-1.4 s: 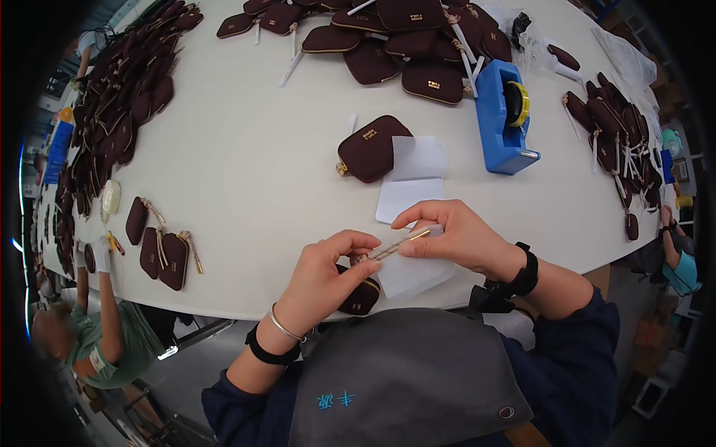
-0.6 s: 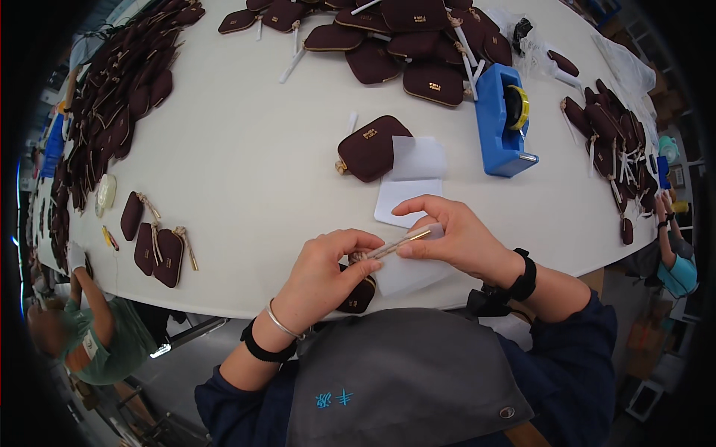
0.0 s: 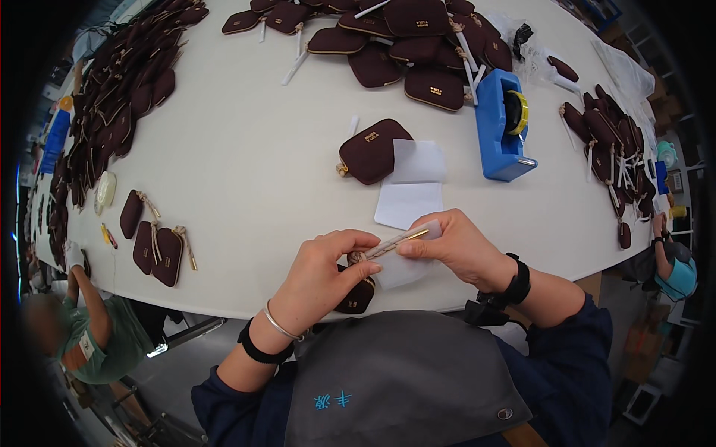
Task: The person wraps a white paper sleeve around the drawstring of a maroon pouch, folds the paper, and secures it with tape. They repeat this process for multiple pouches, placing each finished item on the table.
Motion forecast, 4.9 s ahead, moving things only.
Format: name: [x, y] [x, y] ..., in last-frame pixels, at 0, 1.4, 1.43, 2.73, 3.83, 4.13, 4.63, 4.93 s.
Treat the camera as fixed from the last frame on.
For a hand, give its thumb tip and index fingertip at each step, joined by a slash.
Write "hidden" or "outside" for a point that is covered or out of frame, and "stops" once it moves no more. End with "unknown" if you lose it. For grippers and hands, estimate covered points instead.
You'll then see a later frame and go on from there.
maroon pouch with drawstring: [356, 294] [354, 288] [354, 288] [350, 286] [323, 273] [336, 267] [332, 274] [326, 287]
white paper sleeve: [405, 257] [406, 261] [406, 261] [390, 233] [389, 240] [383, 247] [392, 262] [392, 252]
left hand: [378, 269]/[373, 243] [382, 253]/[378, 248] [382, 253]/[378, 248] [371, 259]/[371, 258] [360, 266]/[354, 262] [357, 271]/[354, 264] [359, 280]/[361, 274] [360, 276]/[357, 275]
right hand: [400, 249]/[403, 249] [400, 247]/[400, 252] [400, 247]/[401, 252] [404, 247]/[404, 238] [397, 245]/[402, 252] [400, 261]/[399, 255] [410, 260]/[414, 263] [408, 256]/[417, 259]

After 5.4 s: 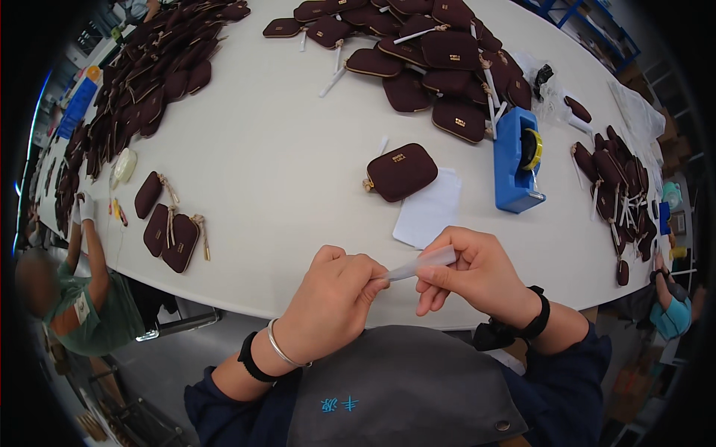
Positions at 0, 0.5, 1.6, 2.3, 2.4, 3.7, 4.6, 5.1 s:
maroon pouch with drawstring: [356, 284] [363, 281] [366, 281] [368, 277] [367, 275] [348, 251] [344, 257] [410, 297]
white paper sleeve: [416, 265] [411, 266] [409, 262] [413, 257] [415, 257] [429, 273] [442, 272] [474, 249]
piece of clear tape: hidden hidden [530, 196] [512, 226] [505, 230] [429, 273] [437, 272] hidden
left hand: [382, 284]/[381, 284] [385, 279]/[381, 276] [383, 270]/[378, 279] [388, 265]/[384, 272] [388, 265]/[384, 271] [415, 275]/[411, 276] [417, 277]/[412, 276] [427, 253]/[432, 236]
right hand: [425, 271]/[423, 268] [423, 265]/[427, 267] [539, 193]/[534, 197] [524, 214]/[529, 223] [515, 221]/[521, 229] [429, 283]/[434, 265] [446, 254]/[432, 248] [392, 287]/[390, 269]

